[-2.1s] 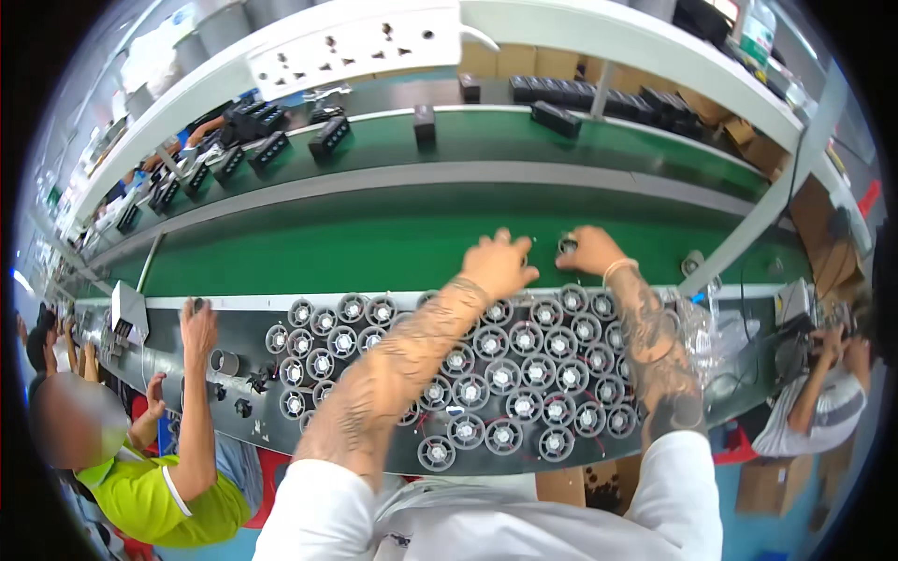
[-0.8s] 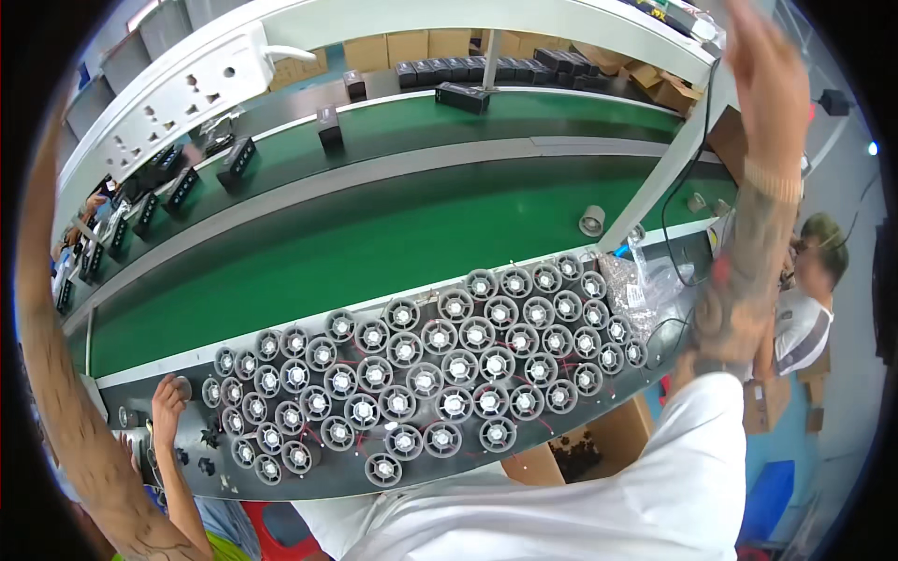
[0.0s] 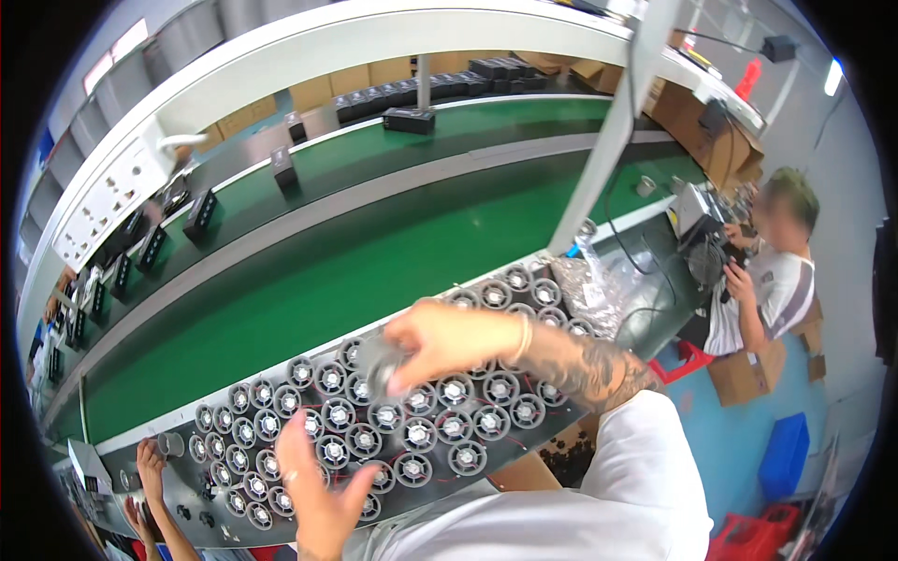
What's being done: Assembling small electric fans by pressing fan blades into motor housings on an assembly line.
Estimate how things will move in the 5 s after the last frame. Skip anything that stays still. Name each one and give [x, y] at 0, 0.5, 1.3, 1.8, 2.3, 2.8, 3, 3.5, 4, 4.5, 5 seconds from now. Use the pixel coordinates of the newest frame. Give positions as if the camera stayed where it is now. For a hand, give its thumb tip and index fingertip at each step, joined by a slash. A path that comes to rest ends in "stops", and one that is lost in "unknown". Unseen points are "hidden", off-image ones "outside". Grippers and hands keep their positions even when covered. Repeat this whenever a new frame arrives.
gray cylindrical fan housing: [382, 365] [259, 471] [180, 527] hidden hidden hidden hidden hidden hidden hidden hidden
gray cylindrical fan housing: [645, 185] [676, 186] [735, 192] outside outside hidden hidden hidden hidden hidden hidden
black plastic fan blade: [206, 519] [206, 519] [206, 519] [206, 519] [206, 519] [206, 519] [217, 528] [256, 560] outside outside outside
small knife with yellowish handle: hidden hidden hidden hidden hidden hidden hidden [382, 534] outside [339, 552] outside
left hand: [356, 465]/[306, 429] [295, 474]/[222, 425] [196, 531]/[148, 492] unknown
right hand: [404, 380]/[400, 349] [635, 194]/[636, 190] [742, 192]/[698, 166] outside outside unknown

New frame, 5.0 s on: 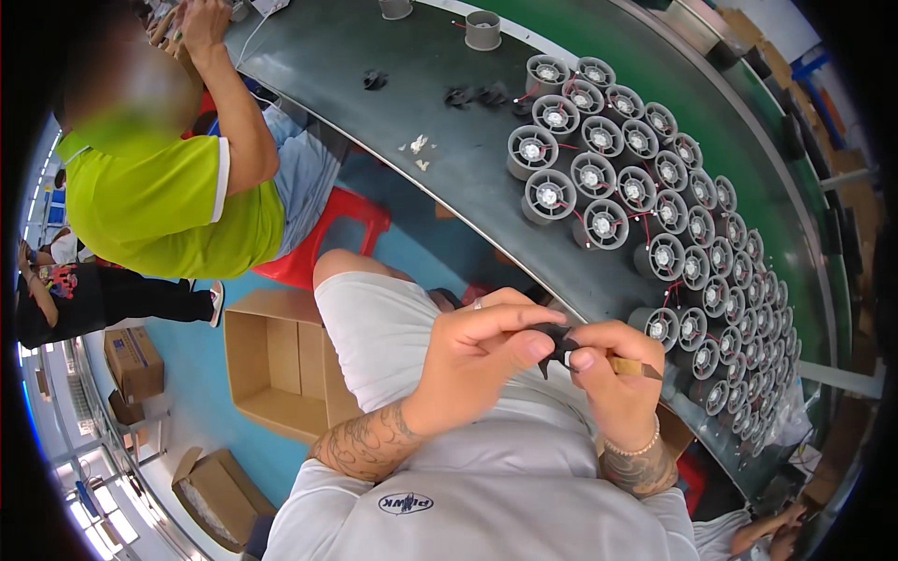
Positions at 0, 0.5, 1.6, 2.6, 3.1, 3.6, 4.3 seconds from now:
black plastic fan blade: [554, 345] [531, 347] [549, 347] [576, 346] [553, 323] [583, 343] [587, 352]
small knife with yellowish handle: [626, 366] [585, 351] [604, 348] [595, 343] [627, 303] [649, 347] [609, 318]
left hand: [541, 342]/[554, 321] [531, 353]/[525, 311] [535, 357]/[549, 322] [551, 348]/[574, 319] [539, 323]/[543, 293] [572, 374]/[577, 302] [556, 386]/[563, 330]
right hand: [570, 356]/[570, 328] [626, 346]/[587, 347] [594, 355]/[581, 335] [581, 355]/[588, 314] [610, 314]/[595, 286] [600, 350]/[608, 346] [597, 328]/[589, 351]

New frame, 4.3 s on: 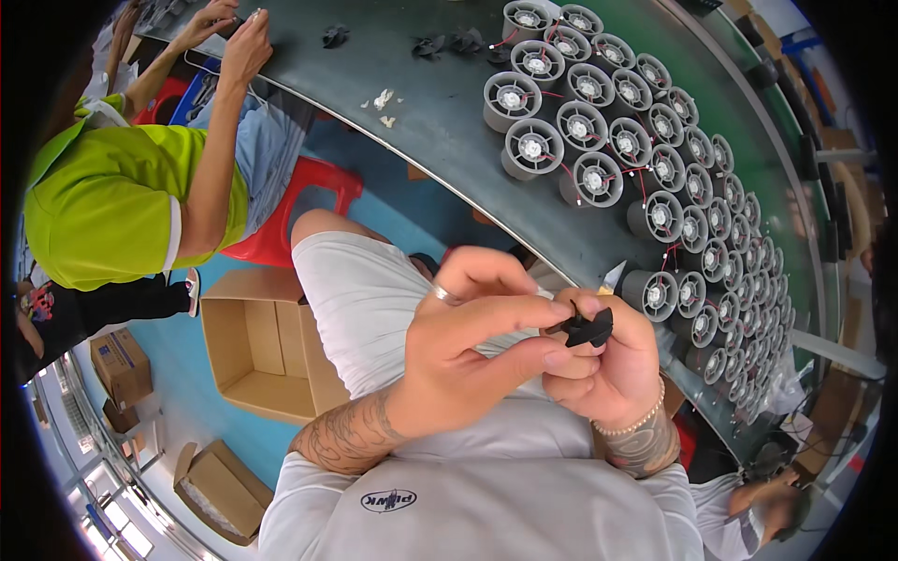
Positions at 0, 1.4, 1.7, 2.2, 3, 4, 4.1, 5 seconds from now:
black plastic fan blade: [586, 327] [550, 324] [544, 319] [541, 325] [533, 336] [534, 307] [536, 308] [544, 341]
small knife with yellowish handle: [608, 285] [578, 329] [580, 333] [575, 344] [571, 353] [607, 314] [599, 315] [593, 361]
left hand: [551, 366]/[558, 301] [554, 367]/[566, 294] [547, 366]/[559, 313] [550, 366]/[554, 316] [552, 372]/[550, 333] [503, 305]/[530, 286] [494, 298]/[528, 284] [547, 386]/[521, 359]
right hand: [594, 296]/[586, 323] [586, 330]/[570, 318] [581, 336]/[569, 324] [571, 346]/[564, 334] [572, 354]/[565, 345] [623, 310]/[603, 314] [614, 313]/[596, 318] [569, 368]/[570, 363]

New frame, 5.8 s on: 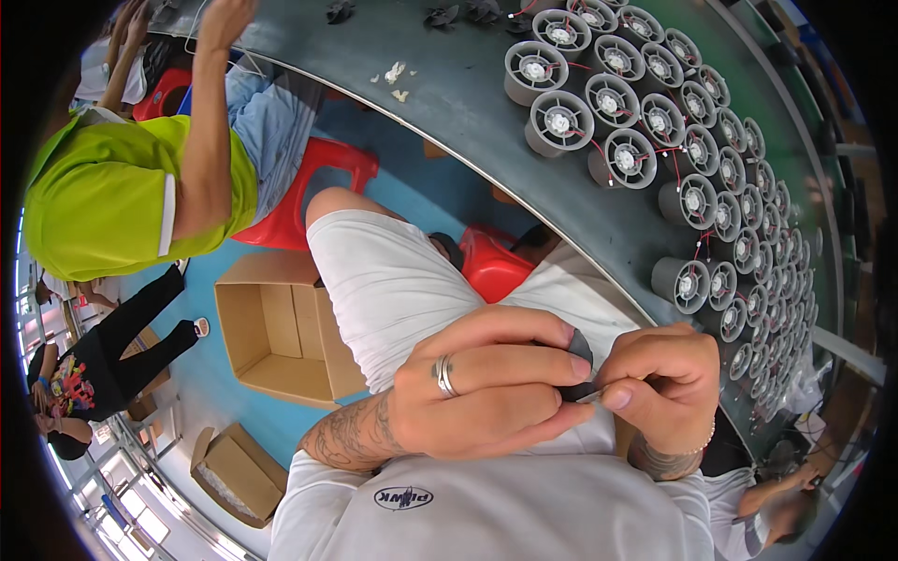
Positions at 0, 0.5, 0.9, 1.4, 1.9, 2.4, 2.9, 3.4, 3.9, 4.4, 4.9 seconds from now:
black plastic fan blade: [575, 365] [580, 364] [581, 360] [577, 367] [574, 368] [562, 313] [570, 318] [577, 341] stops
small knife with yellowish handle: [598, 394] [600, 395] [602, 391] [602, 392] [611, 393] [638, 342] [652, 316] [638, 337] [634, 341] [622, 340] [621, 336]
left hand: [573, 404]/[546, 392] [579, 409]/[552, 393] [581, 399]/[551, 389] [582, 398]/[549, 392] [582, 400]/[535, 403] [531, 301]/[561, 257] [542, 299]/[565, 287] [581, 368]/[594, 303] [575, 368]/[595, 322] [575, 365]/[590, 324] [575, 360]/[589, 326]
right hand: [601, 392]/[608, 387] [605, 389]/[608, 388] [609, 382]/[611, 381] [607, 390]/[614, 387] [618, 387]/[620, 386] [640, 347]/[632, 338] [648, 330]/[634, 305] [617, 346]/[615, 311] [614, 349]/[619, 325] [617, 347]/[625, 329] [627, 343]/[630, 330]

